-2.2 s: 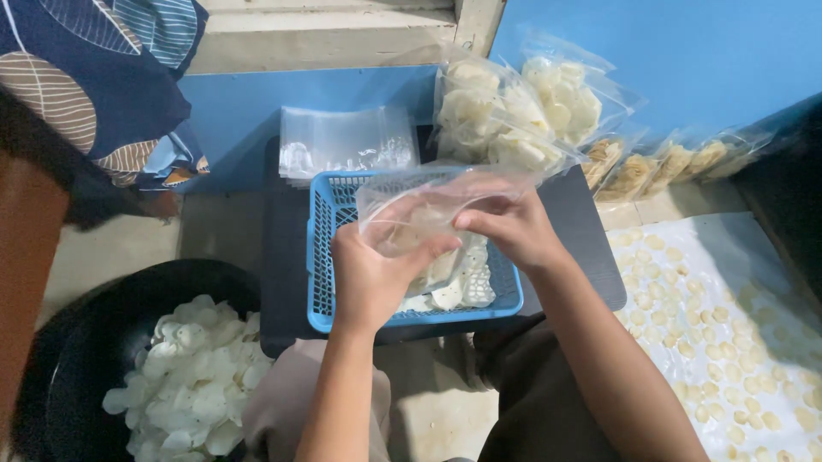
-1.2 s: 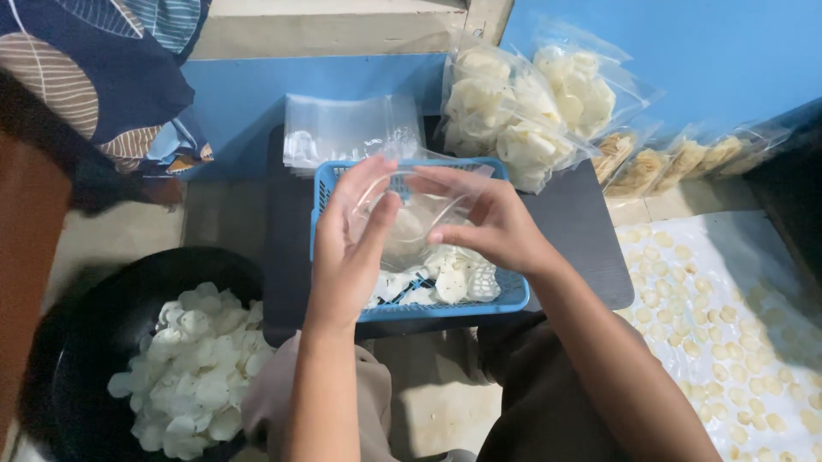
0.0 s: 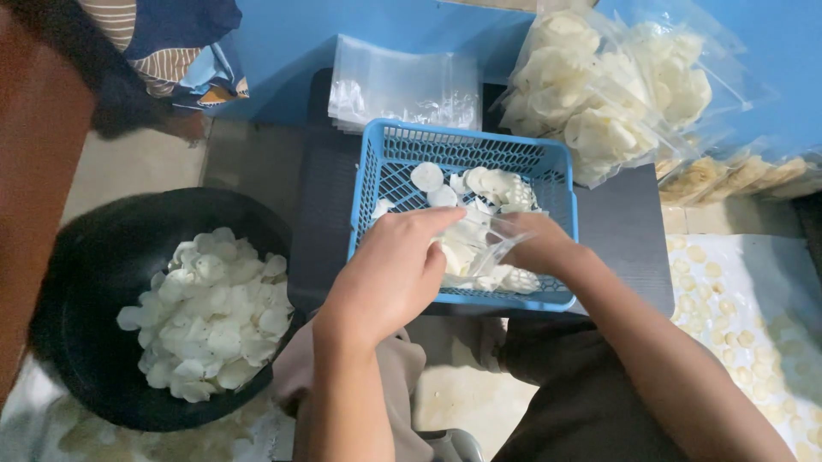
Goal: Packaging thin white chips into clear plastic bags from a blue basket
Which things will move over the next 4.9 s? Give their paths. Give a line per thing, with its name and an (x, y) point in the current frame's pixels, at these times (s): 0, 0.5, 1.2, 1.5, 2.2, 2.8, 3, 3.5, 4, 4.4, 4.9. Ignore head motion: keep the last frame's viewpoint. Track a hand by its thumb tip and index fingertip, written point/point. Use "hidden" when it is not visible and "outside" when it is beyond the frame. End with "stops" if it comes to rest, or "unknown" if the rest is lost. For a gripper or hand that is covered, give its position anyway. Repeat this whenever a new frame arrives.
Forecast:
clear zip bag of white chips: (469, 250) (480, 250) (472, 256) (470, 252) (465, 252) (488, 240) (486, 245) (486, 245) (479, 247) (472, 260) (474, 248)
left hand: (430, 247)/(467, 215) (442, 256)/(473, 224) (442, 252)/(472, 235) (437, 256)/(468, 224) (441, 258)/(467, 234) (441, 253)/(470, 216) (440, 253)/(468, 220) (441, 258)/(469, 227) (438, 255)/(457, 233) (444, 253)/(456, 243) (446, 254)/(464, 230)
right hand: (495, 255)/(501, 242) (518, 244)/(520, 234) (468, 252)/(461, 236) (467, 362)/(471, 258) (434, 342)/(468, 271) (566, 158)/(567, 167) (519, 228)/(519, 214) (532, 213)/(528, 211) (555, 195)/(551, 166) (474, 263)/(457, 245) (467, 263)/(491, 270)

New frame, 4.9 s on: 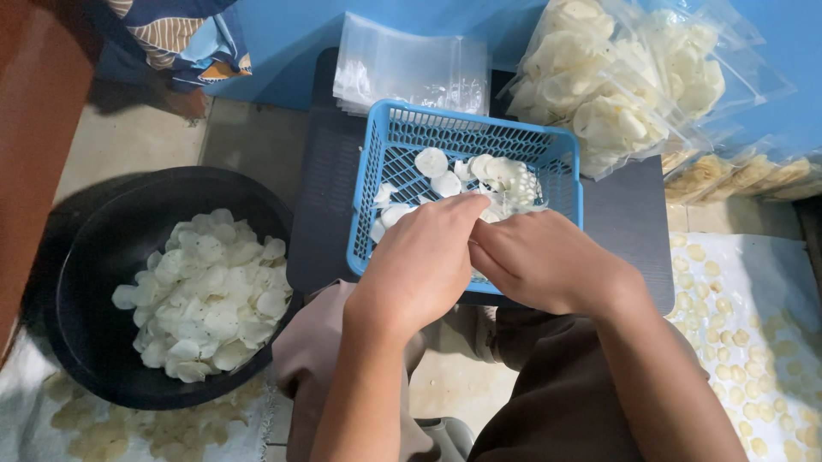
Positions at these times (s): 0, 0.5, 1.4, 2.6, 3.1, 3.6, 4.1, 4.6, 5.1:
speckled round white chip: hidden hidden hidden hidden (512, 171) (510, 174) (503, 202) (474, 223) hidden
left hand: (455, 242)/(474, 218) (453, 239)/(473, 199) (452, 240)/(471, 200) (451, 242)/(474, 200) (452, 236)/(471, 196) (448, 237)/(469, 196) (441, 233)/(462, 196) (443, 231)/(467, 193) (438, 208)/(479, 184)
right hand: (475, 253)/(498, 261) (593, 163)/(572, 170) (529, 255)/(512, 230) (506, 254)/(502, 246) (530, 166)/(527, 161) (519, 156)/(519, 166) (537, 205)/(534, 187) (488, 220)/(480, 215) (523, 275)/(509, 148)

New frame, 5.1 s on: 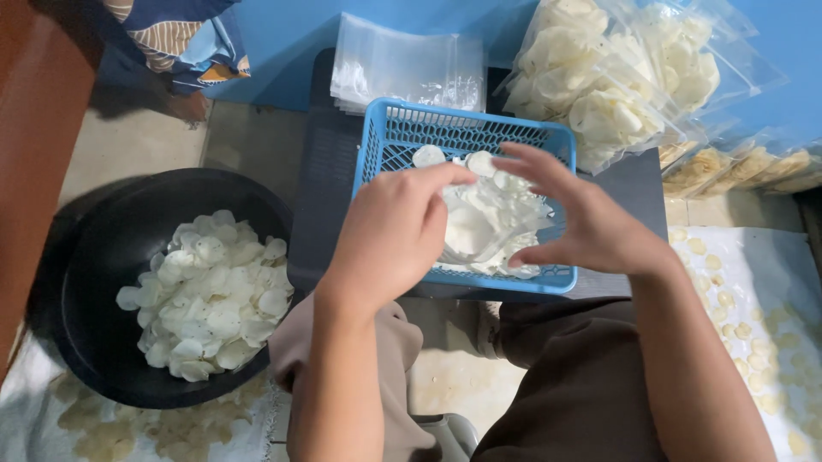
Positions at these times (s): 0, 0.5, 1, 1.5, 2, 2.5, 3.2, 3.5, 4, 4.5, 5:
clear zip bag of white chips: (478, 226) (519, 178) (534, 167) (554, 173) (561, 180) (580, 155) (529, 114) (536, 115) (551, 135) (544, 165) (566, 170)
left hand: (430, 206)/(469, 182) (546, 194)/(518, 135) (575, 225)/(539, 130) (594, 234)/(565, 121) (572, 252)/(561, 143) (569, 241)/(555, 158) (553, 208)/(522, 119) (552, 199)/(521, 142) (563, 221)/(547, 134) (561, 228)/(546, 125) (531, 219)/(555, 114)
right hand: (517, 272)/(501, 146) (534, 244)/(548, 126) (588, 192)/(582, 147) (638, 153)/(607, 141) (606, 219)/(602, 121) (654, 200)/(614, 93) (551, 201)/(598, 152) (553, 203)/(584, 141) (558, 224)/(573, 149) (562, 223)/(574, 151) (669, 245)/(611, 66)

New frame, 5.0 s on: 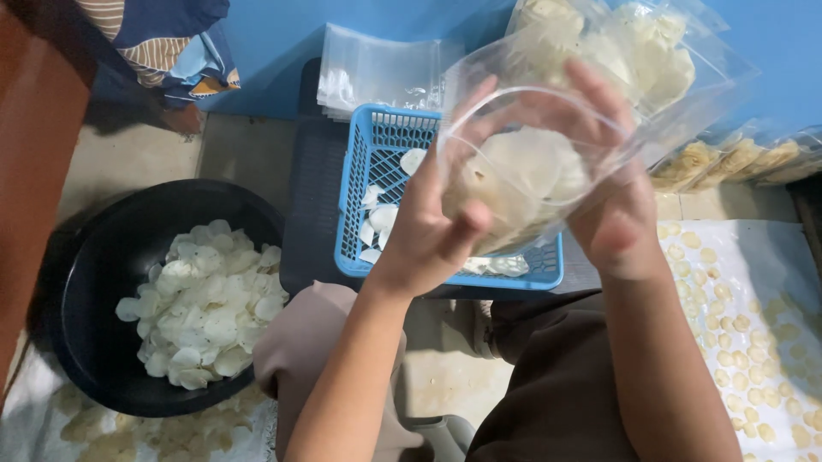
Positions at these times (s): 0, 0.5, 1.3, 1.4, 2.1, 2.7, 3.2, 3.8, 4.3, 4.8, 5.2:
clear zip bag of white chips: (524, 167) (525, 169) (532, 221) (534, 227) (528, 233) (527, 235) (518, 244) (517, 178) (443, 204) (440, 204) (444, 211)
left hand: (484, 216)/(516, 112) (467, 169)/(516, 116) (541, 269)/(544, 194) (538, 278)/(545, 197) (532, 286)/(542, 201) (531, 293)/(537, 203) (527, 296)/(534, 210) (525, 242)/(509, 143) (404, 193)/(427, 178) (393, 203)/(414, 169) (393, 206)/(427, 175)
right hand: (623, 236)/(567, 63) (643, 139)/(588, 116) (573, 277)/(587, 196) (560, 291)/(560, 208) (564, 297)/(546, 225) (558, 292)/(551, 214) (564, 291)/(530, 240) (577, 201)/(615, 107) (487, 207)/(478, 176) (532, 136)/(526, 113) (516, 194)/(497, 170)

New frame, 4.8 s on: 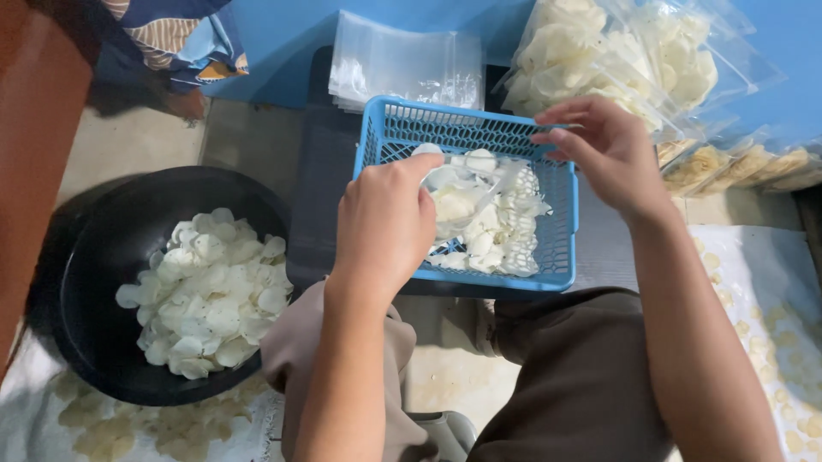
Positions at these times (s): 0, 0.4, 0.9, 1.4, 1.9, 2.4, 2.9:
clear zip bag of white chips: (462, 199) (466, 206) (470, 203) (488, 220) (485, 226) (490, 220) (475, 198)
thin white chip: hidden hidden (542, 163) (494, 215) hidden hidden hidden
left hand: (416, 196)/(437, 162) (415, 198)/(451, 169) (428, 204)/(446, 169) (455, 218)/(480, 179) (468, 216)/(490, 193) (465, 212)/(480, 176) (423, 206)/(442, 164)
right hand: (555, 134)/(549, 110) (528, 192)/(509, 168) (547, 156)/(538, 145) (523, 215)/(510, 204) (496, 234)/(497, 228) (524, 241)/(501, 238) (577, 152)/(552, 120)

